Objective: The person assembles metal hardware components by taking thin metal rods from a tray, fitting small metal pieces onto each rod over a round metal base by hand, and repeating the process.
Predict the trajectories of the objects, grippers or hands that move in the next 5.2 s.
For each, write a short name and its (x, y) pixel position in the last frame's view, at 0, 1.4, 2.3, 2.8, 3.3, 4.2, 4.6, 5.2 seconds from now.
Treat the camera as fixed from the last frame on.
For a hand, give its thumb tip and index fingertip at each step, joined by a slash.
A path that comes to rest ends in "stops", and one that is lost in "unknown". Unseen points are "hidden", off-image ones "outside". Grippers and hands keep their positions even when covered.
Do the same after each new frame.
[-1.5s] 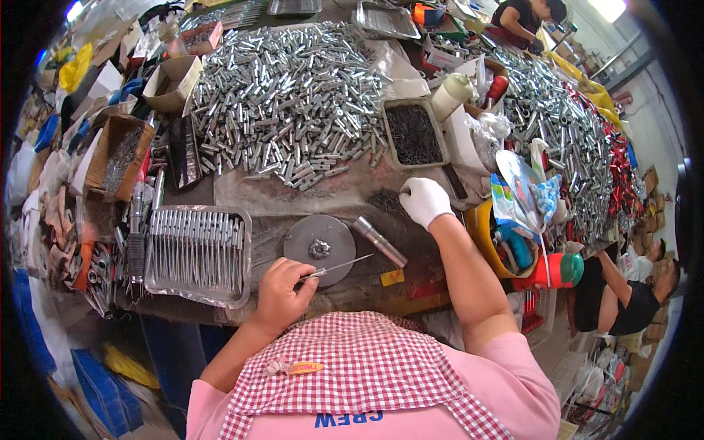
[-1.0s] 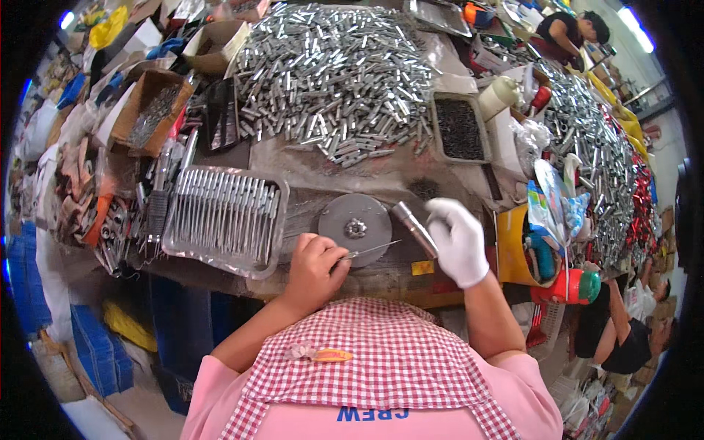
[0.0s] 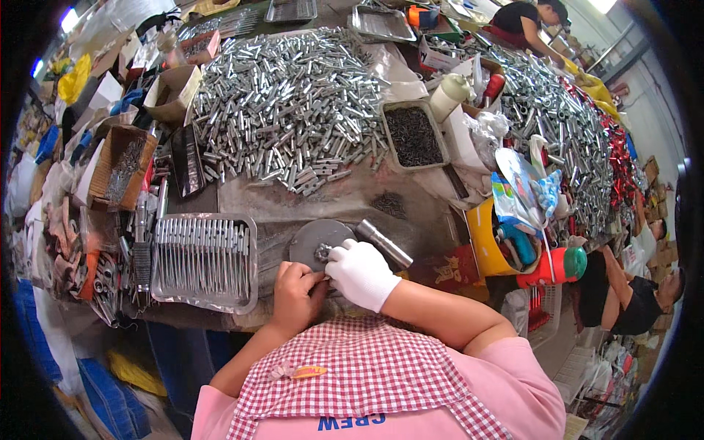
large steel socket tube: (385, 243) (353, 288) (384, 241) stops
thin metal rod with sleeve: (327, 277) (346, 272) (317, 278) (259, 246) (196, 257) hidden hidden hidden
left hand: (323, 285)/(323, 276) (325, 280)/(325, 274) (319, 280)/(312, 264) (272, 262)/(262, 235) (201, 263)/(194, 251) (246, 233)/(232, 232) (276, 177)/(277, 171) (334, 251)/(332, 238)
right hand: (336, 278)/(339, 275) (370, 309)/(364, 275) (339, 291)/(335, 283) (393, 216)/(391, 205) (431, 184)/(434, 185) (443, 184)/(448, 188) (449, 186)/(450, 189) (393, 249)/(388, 240)

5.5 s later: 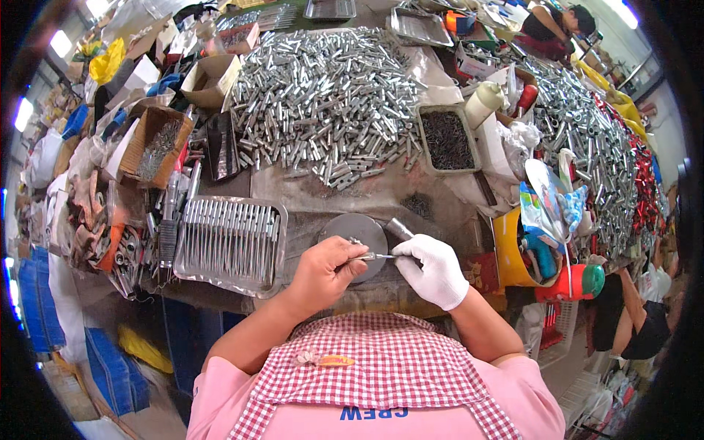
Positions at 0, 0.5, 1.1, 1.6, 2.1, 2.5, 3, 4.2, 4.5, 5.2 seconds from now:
large steel socket tube: (400, 230) (400, 230) (400, 230) (400, 230) (400, 230) (400, 230) (400, 230) (383, 271) (372, 279) (394, 268)
thin metal rod with sleeve: (381, 256) (381, 268) (377, 259) (361, 264) (358, 266) (350, 262) (345, 265) (358, 263) (370, 260) (364, 263)
left hand: (365, 265)/(365, 248) (364, 274)/(368, 259) (352, 269)/(349, 260) (341, 276)/(337, 268) (350, 273)/(350, 264) (348, 275)/(347, 266) (347, 275)/(345, 268) (351, 269)/(350, 260) stops
right hand: (401, 260)/(398, 253) (400, 269)/(398, 265) (440, 216)/(439, 215) (436, 213)/(437, 212) (369, 275)/(367, 270) (362, 277)/(362, 273) (354, 284)/(357, 277) (393, 287)/(393, 256) (393, 299)/(391, 266) (399, 292)/(403, 258)

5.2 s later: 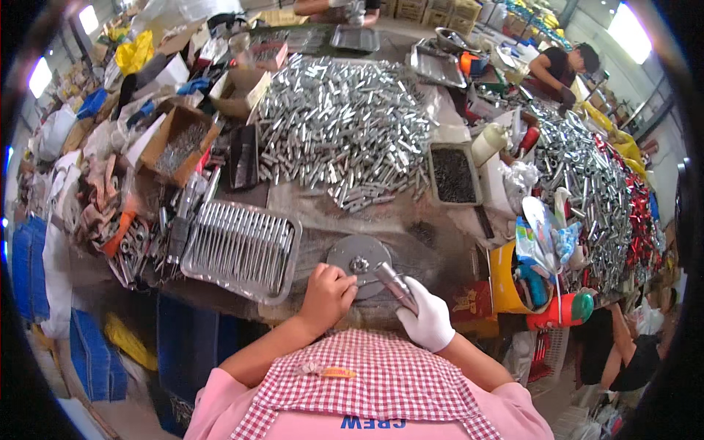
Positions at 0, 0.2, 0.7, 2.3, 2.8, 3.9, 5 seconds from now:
large steel socket tube: (396, 286) (417, 267) (427, 252) stops
thin metal rod with sleeve: hidden hidden hidden hidden hidden (384, 288) (370, 298)
left hand: (355, 290)/(355, 282) (356, 290)/(353, 279) (361, 297)/(360, 294) (346, 202)/(333, 185) (341, 192)/(329, 187) (329, 300)/(330, 288) (356, 302)/(357, 292)
right hand: (396, 312)/(402, 280) (419, 288)/(428, 260) (366, 299)/(367, 290) (423, 243)/(429, 239) (419, 266)/(420, 252) (391, 294)/(390, 287) (382, 303)/(381, 299)

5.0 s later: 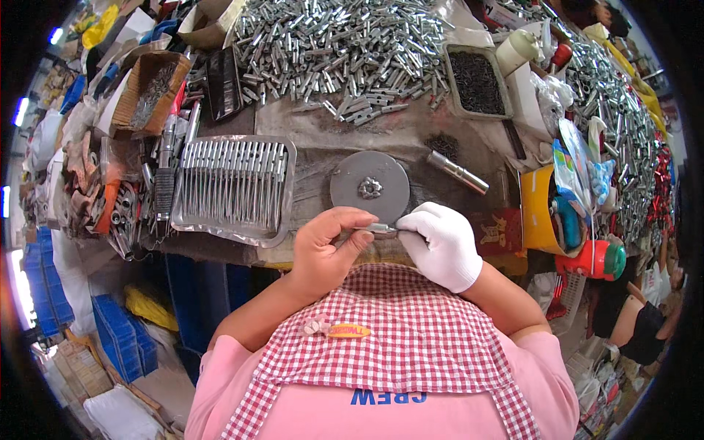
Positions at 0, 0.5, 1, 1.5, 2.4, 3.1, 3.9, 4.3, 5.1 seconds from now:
large steel socket tube: (458, 173) (458, 173) (458, 173) (458, 173) (458, 173) (458, 173) (458, 173) (458, 173) (425, 213)
thin metal rod with sleeve: (387, 230) (391, 226) (391, 203) (386, 212) (374, 215) (370, 215) (364, 213) (385, 209) (382, 212)
left hand: (370, 236)/(371, 223) (376, 234)/(378, 219) (367, 215)/(365, 205) (365, 223)/(363, 214) (371, 223)/(371, 212) (368, 221)/(366, 216) (365, 219)/(364, 212) (365, 219)/(363, 213) (371, 218)/(368, 211)
right hand: (402, 236)/(400, 231) (407, 232)/(405, 225) (437, 144)/(439, 136) (431, 134)/(431, 133) (384, 222)/(387, 218) (381, 220)/(384, 216) (375, 234)/(373, 215) (425, 203)/(430, 183) (417, 242)/(422, 206)

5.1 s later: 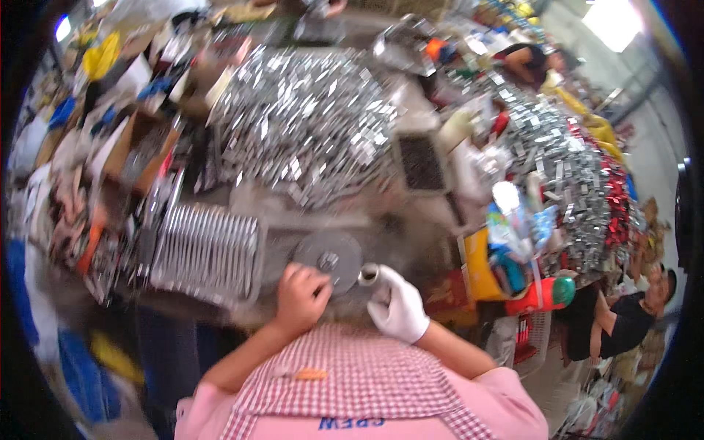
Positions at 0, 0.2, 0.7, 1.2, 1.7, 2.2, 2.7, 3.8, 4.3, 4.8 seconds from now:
large steel socket tube: (372, 278) (376, 277) (360, 291) (389, 259) (389, 259) (389, 259) (389, 259) (382, 257) stops
thin metal rod with sleeve: (337, 282) (343, 274) (337, 282) (332, 289) (166, 217) hidden hidden hidden hidden hidden
short metal sleeve: hidden hidden hidden hidden hidden hidden hidden (303, 232) (326, 264) (326, 264)
left hand: (327, 287)/(325, 281) (330, 283)/(328, 277) (328, 288)/(325, 283) (330, 292)/(327, 287) (166, 227)/(163, 218) (177, 229)/(169, 225) (276, 194)/(271, 188) (291, 238)/(292, 230) (322, 273)/(321, 265) (323, 274)/(322, 266)
right hand: (368, 304)/(370, 274) (377, 300)/(374, 269) (371, 314)/(369, 282) (350, 295)/(343, 282) (353, 295)/(348, 280) (363, 293)/(358, 280) (408, 245)/(406, 234) (402, 262)/(405, 256) (397, 257)/(399, 255) (397, 258)/(399, 254)

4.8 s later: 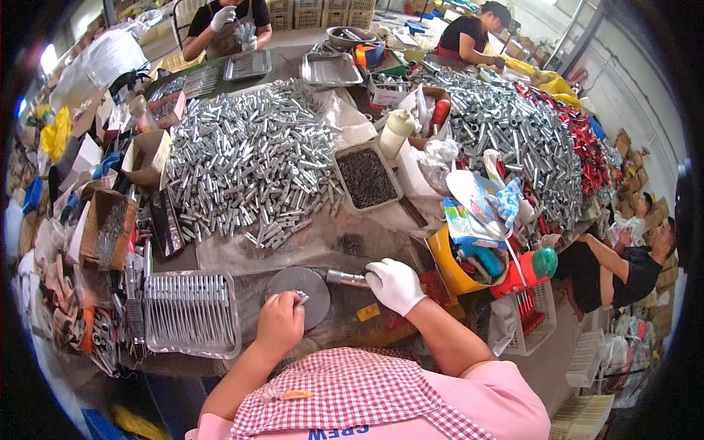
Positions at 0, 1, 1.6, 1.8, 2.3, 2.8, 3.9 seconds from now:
large steel socket tube: (348, 278) (357, 265) stops
short metal sleeve: (300, 298) (293, 277) (328, 314) (326, 323) (324, 323) (328, 325) (343, 330)
left hand: (301, 308)/(297, 301) (294, 283)/(291, 274) (330, 319)/(326, 315) (330, 327)/(325, 322) (329, 327)/(322, 320) (337, 329)/(323, 322) (339, 334)/(341, 324)
right hand: (369, 275)/(370, 270) (487, 320)/(483, 318) (438, 317)/(443, 330) (421, 336)/(442, 332) (440, 325)/(453, 338) (461, 303)/(462, 304) (401, 190)/(404, 187)

